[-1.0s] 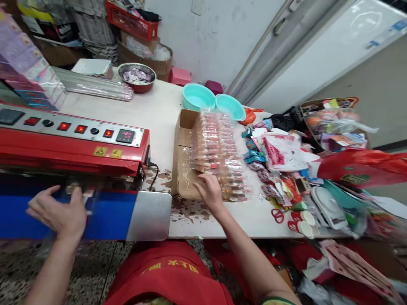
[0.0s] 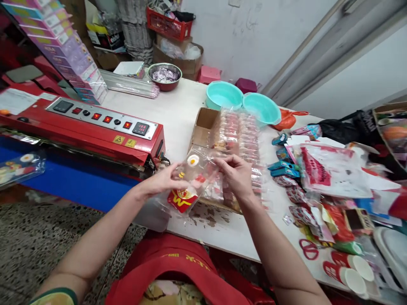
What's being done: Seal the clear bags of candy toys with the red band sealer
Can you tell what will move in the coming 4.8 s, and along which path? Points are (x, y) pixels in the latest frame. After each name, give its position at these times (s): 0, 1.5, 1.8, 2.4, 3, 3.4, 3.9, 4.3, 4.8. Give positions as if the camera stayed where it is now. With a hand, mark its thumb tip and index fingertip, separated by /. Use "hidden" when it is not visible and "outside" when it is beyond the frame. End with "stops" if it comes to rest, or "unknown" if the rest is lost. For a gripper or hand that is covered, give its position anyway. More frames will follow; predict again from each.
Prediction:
clear bag of fries candy toys: (189, 181) (141, 204) (139, 204) stops
left hand: (189, 184)/(190, 165) (96, 193)/(93, 192) (132, 210)/(129, 187) (139, 219)/(145, 195) (140, 223)/(144, 195) (127, 218)/(135, 193) (144, 208)/(144, 189) (144, 208)/(144, 188) unknown
right hand: (215, 159)/(218, 165) (176, 205)/(180, 209) (171, 210)/(174, 202) (166, 211)/(166, 206) (154, 210)/(159, 194) (164, 216)/(163, 187) (152, 207)/(154, 194) (150, 200)/(148, 198) (167, 202)/(162, 199)

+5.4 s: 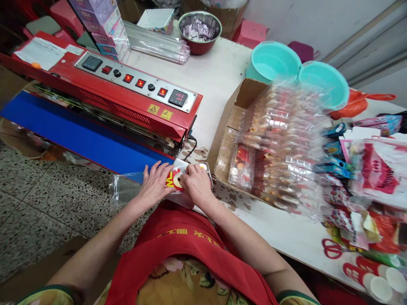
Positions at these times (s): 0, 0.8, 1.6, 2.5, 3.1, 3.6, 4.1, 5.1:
clear bag of fries candy toys: (169, 181) (172, 181) (176, 180) (175, 187) (144, 171) hidden hidden hidden
row of stacked clear candy bags: (267, 117) (267, 117) (267, 117) (267, 117) (267, 117) (267, 117) (267, 137) (267, 141)
shallow cardboard box: (253, 144) (253, 144) (253, 144) (253, 144) (253, 144) (255, 144) (262, 168) (259, 166)
left hand: (175, 186)/(174, 166) (176, 188)/(174, 168) (194, 179)/(194, 179) (182, 149)/(178, 154) (141, 141)/(133, 140) (262, 166)/(253, 160) (267, 157)/(262, 161) unknown
right hand: (181, 179)/(184, 180) (209, 178)/(206, 173) (196, 189)/(200, 176) (192, 160)/(196, 160) (195, 155)/(199, 153) (250, 196)/(247, 194) (265, 218)/(261, 217) unknown

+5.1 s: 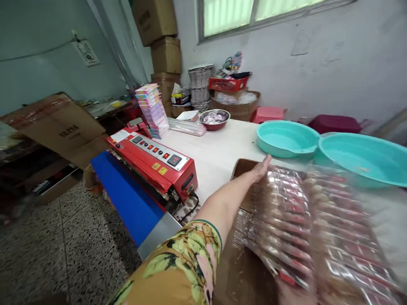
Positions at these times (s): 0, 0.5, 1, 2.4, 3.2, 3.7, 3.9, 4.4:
clear bag of fries candy toys: hidden hidden hidden (162, 283) (136, 249) (138, 242) (141, 242) (146, 244)
row of stacked clear candy bags: (282, 221) (281, 224) (263, 230) (267, 220) stops

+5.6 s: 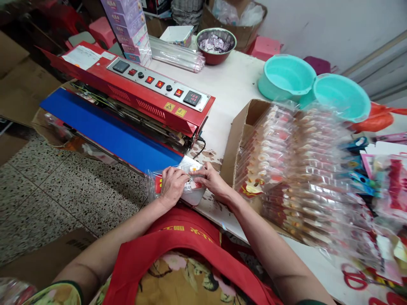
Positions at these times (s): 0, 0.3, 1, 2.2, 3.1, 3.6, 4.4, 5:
clear bag of fries candy toys: (173, 182) (171, 182) (170, 183) (169, 184) (170, 183) (168, 183) (177, 180) (188, 178)
left hand: (189, 178)/(190, 178) (191, 180)/(190, 178) (187, 182)/(190, 180) (187, 179)/(185, 180) (187, 178)/(185, 178) (186, 179)/(185, 179) (198, 175)/(192, 177) (183, 192)/(186, 165)
right hand: (194, 179)/(189, 174) (193, 179)/(190, 176) (193, 180)/(190, 177) (191, 180)/(191, 178) (203, 175)/(203, 177) (198, 176)/(199, 177) (204, 179)/(205, 178) (215, 177)/(216, 183)

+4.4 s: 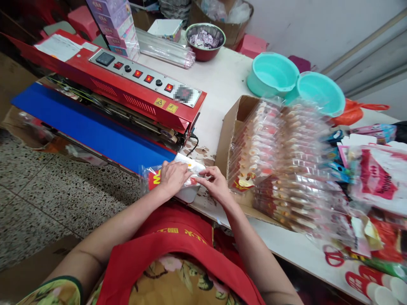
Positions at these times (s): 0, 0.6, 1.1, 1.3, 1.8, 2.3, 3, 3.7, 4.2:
clear bag of fries candy toys: (170, 177) (182, 174) (173, 185) (167, 184) (169, 177) (149, 160) (104, 140) (10, 96) hidden
clear bag of fries candy toys: hidden hidden hidden hidden hidden hidden (287, 168) (181, 169) (171, 171)
left hand: (192, 172)/(186, 174) (177, 190)/(180, 162) (182, 168)/(180, 155) (183, 153)/(182, 152) (178, 142)/(174, 146) (148, 137)/(141, 135) (217, 175)/(217, 161) (151, 155)/(152, 157) (124, 160)/(125, 163)
right hand: (198, 175)/(199, 175) (209, 173)/(210, 179) (202, 164)/(203, 164) (195, 164)/(196, 163) (191, 153)/(196, 152) (208, 148)/(216, 141) (332, 171)/(331, 176) (209, 172)/(209, 173) (205, 172)/(214, 178)

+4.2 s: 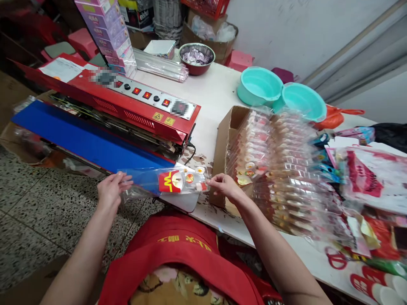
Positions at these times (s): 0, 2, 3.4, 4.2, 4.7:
clear bag of fries candy toys: (170, 181) (171, 181) (175, 191) (138, 161) hidden
left hand: (124, 173)/(125, 175) (172, 177)/(177, 177) (187, 155)/(182, 158) (138, 142)/(124, 133) (186, 164)/(186, 162)
right hand: (204, 181)/(213, 186) (196, 178)/(204, 165) (193, 166)/(195, 165) (251, 167)/(260, 156) (263, 171)/(264, 164)

